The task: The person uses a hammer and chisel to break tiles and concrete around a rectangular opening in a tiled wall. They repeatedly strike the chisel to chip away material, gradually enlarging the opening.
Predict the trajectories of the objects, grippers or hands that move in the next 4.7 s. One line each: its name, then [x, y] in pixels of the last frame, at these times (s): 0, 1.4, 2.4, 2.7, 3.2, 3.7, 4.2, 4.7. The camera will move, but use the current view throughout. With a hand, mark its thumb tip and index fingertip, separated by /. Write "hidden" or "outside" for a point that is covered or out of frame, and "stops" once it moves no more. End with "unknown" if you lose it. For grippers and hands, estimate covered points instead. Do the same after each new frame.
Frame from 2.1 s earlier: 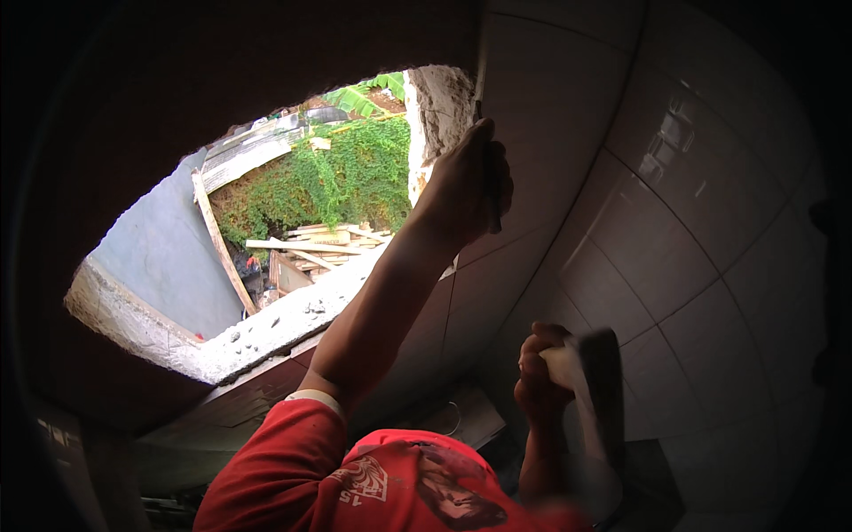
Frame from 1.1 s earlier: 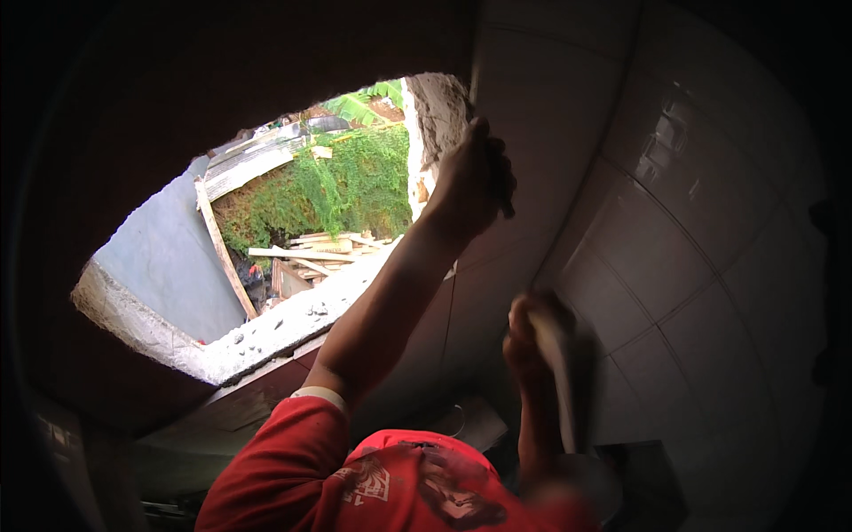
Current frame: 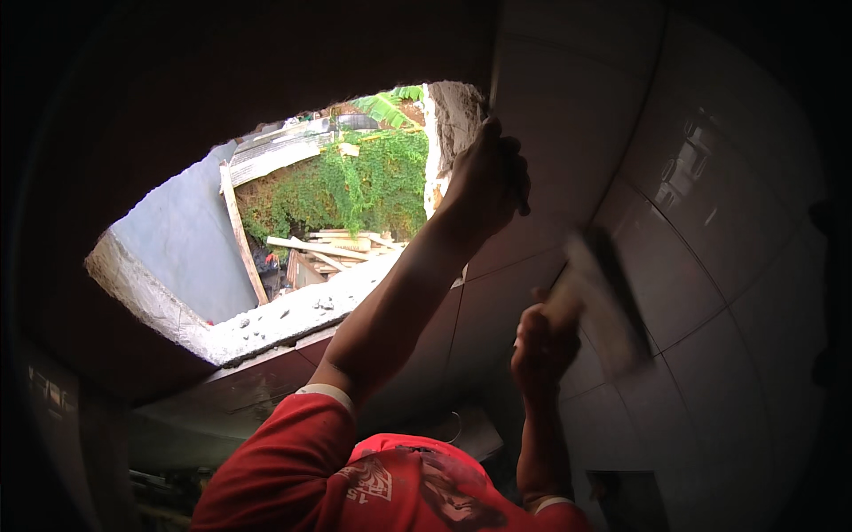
metal chisel: [506, 162] [495, 220] [489, 214] [486, 204] [473, 193] [451, 258] [466, 363] [461, 226]
hatchet with wooden handle: [579, 295] [575, 332] [543, 304] [557, 324] [518, 289] [528, 339] [534, 367] [525, 338]
left hand: [497, 114]/[501, 145] [489, 184]/[499, 214] [481, 174]/[484, 186] [479, 167]/[467, 169] [469, 162]/[474, 170] [452, 217]/[451, 210] [476, 337]/[468, 327] [459, 186]/[450, 179]
right hand: [530, 319]/[533, 308] [537, 355]/[550, 322] [512, 327]/[526, 312] [518, 335]/[539, 307] [499, 319]/[510, 293] [502, 364]/[516, 340] [508, 390]/[514, 377] [496, 359]/[514, 339]

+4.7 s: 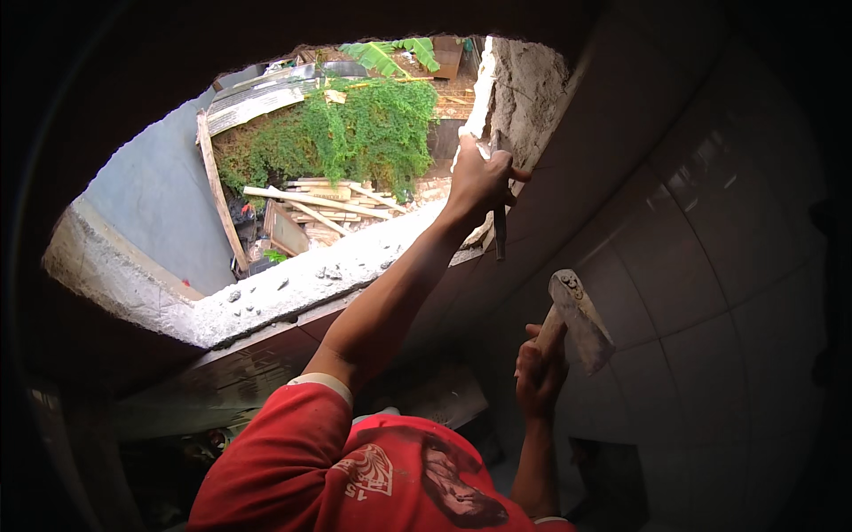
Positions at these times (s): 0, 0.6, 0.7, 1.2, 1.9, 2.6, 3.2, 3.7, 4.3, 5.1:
metal chisel: [499, 197] [512, 178] [506, 174] [486, 309] [438, 340] [258, 350] [264, 327] [347, 285] [379, 273] [258, 276]
hatchet with wooden handle: [558, 323] [551, 300] [540, 269] [556, 344] [536, 359] [455, 331] [479, 330] [486, 331] [494, 282] [444, 126]
left hand: [505, 155]/[490, 143] [500, 135]/[498, 141] [496, 135]/[501, 147] [494, 277]/[486, 263] [445, 317]/[444, 327] [260, 337]/[251, 331] [255, 308]/[241, 309] [348, 260]/[352, 272] [385, 251]/[380, 252] [264, 276]/[258, 270]
right hand: [531, 345]/[543, 321] [514, 303]/[536, 275] [514, 301]/[540, 273] [532, 359]/[533, 347] [517, 379]/[512, 371] [441, 358]/[440, 352] [466, 355]/[463, 351] [475, 355]/[473, 351] [503, 321]/[500, 302] [471, 107]/[466, 100]

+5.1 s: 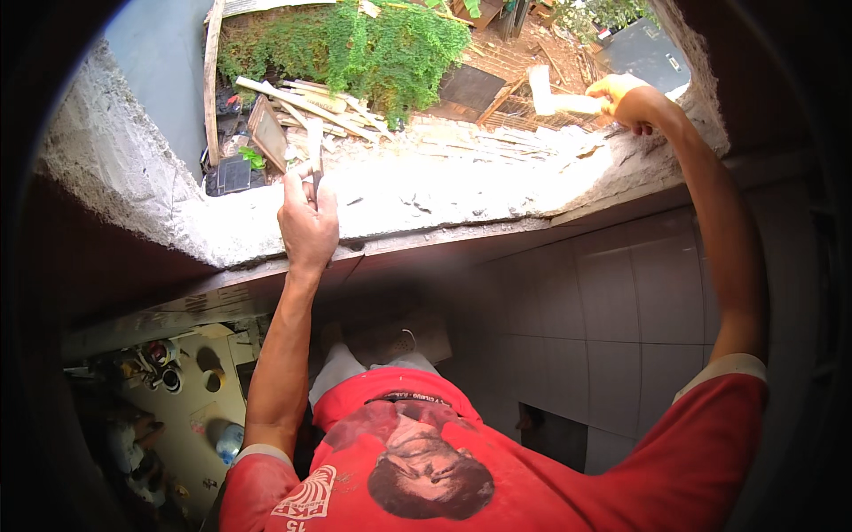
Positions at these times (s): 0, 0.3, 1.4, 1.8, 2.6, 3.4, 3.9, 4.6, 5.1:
hatchet with wooden handle: [566, 102] [587, 111] [590, 112] [579, 124] [553, 72] [554, 97] [588, 98] [618, 103] [618, 101]
right hand: [605, 105]/[595, 93] [605, 98]/[615, 102] [608, 81]/[606, 93] [600, 100]/[606, 111] [582, 91]/[587, 94] [588, 92]/[589, 100] [619, 79]/[611, 89] [650, 78]/[645, 85] [654, 78]/[648, 85]

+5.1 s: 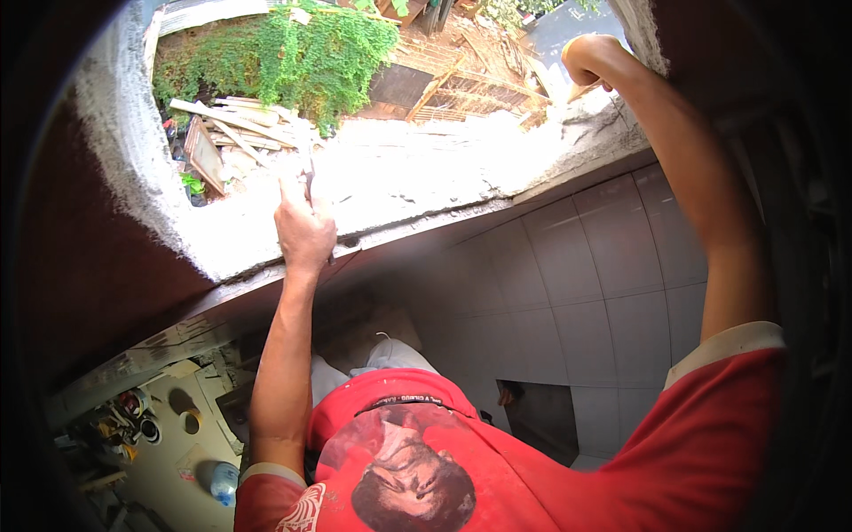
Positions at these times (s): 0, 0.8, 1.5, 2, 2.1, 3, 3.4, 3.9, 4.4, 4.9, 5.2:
metal chisel: [309, 181] [311, 193] [293, 191] [278, 180] [278, 179] [290, 179] [289, 179] [291, 178] stops
hatchet with wooden handle: [570, 89] [570, 83] [509, 93] [533, 85] [541, 81] [564, 88] [558, 84] [538, 72] [550, 79] stops
left hand: [317, 182]/[306, 173] [318, 197]/[308, 182] [303, 182]/[295, 173] [293, 176]/[282, 169] [294, 178]/[283, 171] [304, 182]/[294, 174] stops
right hand: [603, 68]/[596, 74] [603, 79]/[596, 78] [501, 140]/[508, 141] [499, 102]/[507, 113] [505, 98]/[511, 112] [514, 83]/[515, 92] [511, 76]/[510, 86] [497, 70]/[499, 81] [504, 65]/[504, 76] [506, 60]/[505, 74] [506, 58]/[506, 70]

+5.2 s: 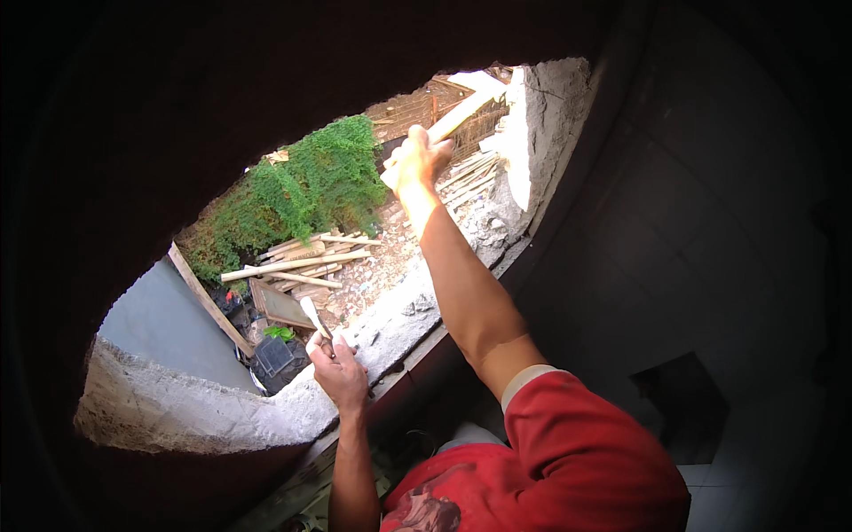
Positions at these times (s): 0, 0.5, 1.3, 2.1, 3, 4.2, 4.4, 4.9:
metal chisel: [329, 338] [338, 316] [352, 312] [354, 310] stops
hatchet with wooden handle: [463, 112] [463, 111] [453, 129] [459, 121] [484, 127] [455, 100] [466, 81] [499, 72]
left hand: [339, 339]/[330, 332] [347, 314]/[337, 307] [364, 309]/[355, 303] stops
right hand: [416, 128]/[427, 136] [419, 131]/[429, 140] [419, 145]/[431, 155] [424, 153]/[433, 161] [445, 162]/[452, 165] [441, 143]/[455, 142] [450, 119]/[465, 120] [462, 108]/[469, 113]

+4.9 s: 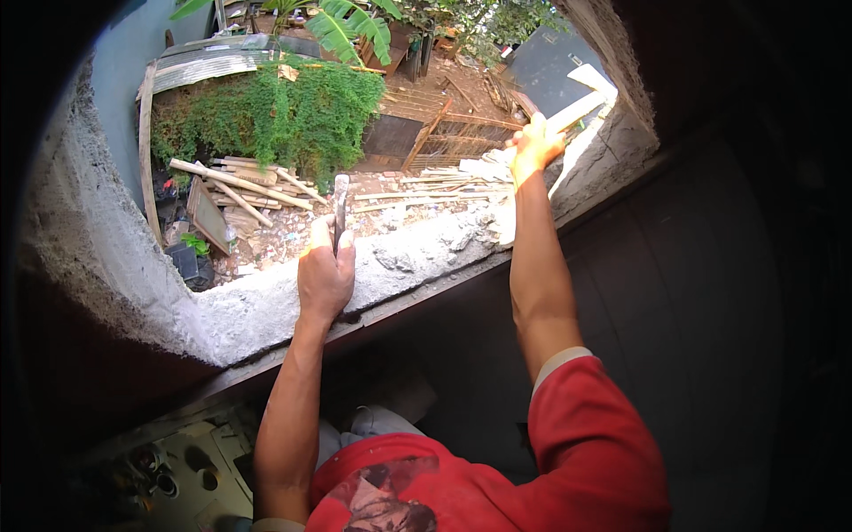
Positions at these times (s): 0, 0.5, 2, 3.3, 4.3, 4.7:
metal chisel: [337, 237] [337, 238] [332, 236] [456, 227] [319, 245] [274, 260]
hatchet with wooden handle: [576, 110] [565, 107] [518, 156] [592, 197] [539, 254] [495, 257]
left hand: [346, 238]/[336, 224] [348, 238]/[337, 225] [342, 237]/[332, 222] [472, 212]/[456, 206] [331, 239]/[314, 233] [288, 254]/[273, 252]
right hand: [527, 117]/[529, 124] [518, 118]/[526, 125] [498, 199]/[503, 201] [578, 230]/[581, 230] [531, 278]/[521, 287] [467, 270]/[464, 279]

